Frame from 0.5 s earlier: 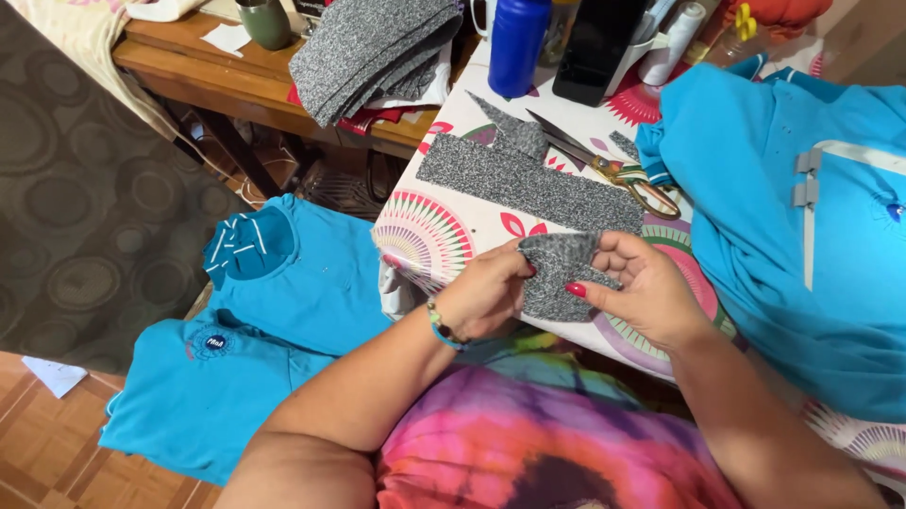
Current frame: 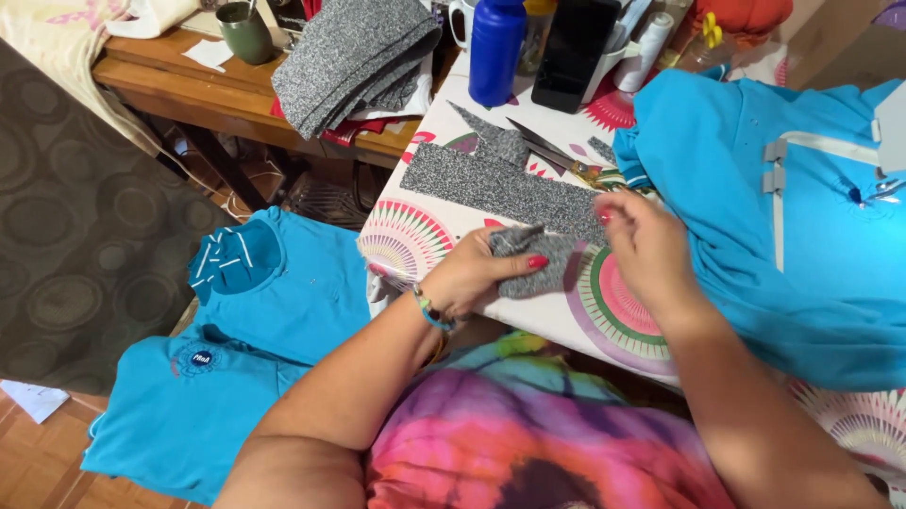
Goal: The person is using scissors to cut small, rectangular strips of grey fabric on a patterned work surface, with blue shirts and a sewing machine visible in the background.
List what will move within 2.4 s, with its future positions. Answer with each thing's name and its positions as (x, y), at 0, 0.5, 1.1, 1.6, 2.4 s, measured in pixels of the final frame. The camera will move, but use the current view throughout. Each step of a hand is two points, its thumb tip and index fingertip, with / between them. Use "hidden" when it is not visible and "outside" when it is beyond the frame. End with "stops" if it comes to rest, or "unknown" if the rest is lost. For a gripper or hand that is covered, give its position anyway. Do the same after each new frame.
small grey fabric piece: (534, 262) (518, 239) (515, 236) (493, 226) (514, 235)
gold-handled scissors: (580, 170) (585, 171) (586, 187) (638, 236) (577, 285)
left hand: (549, 263)/(542, 248) (532, 236)/(528, 219) (529, 232)/(524, 219) (504, 228)/(500, 200) (520, 238)/(523, 212)
right hand: (608, 225)/(597, 203) (634, 213)/(637, 178) (622, 224)/(629, 195) (626, 291)/(636, 254) (608, 333)/(601, 300)

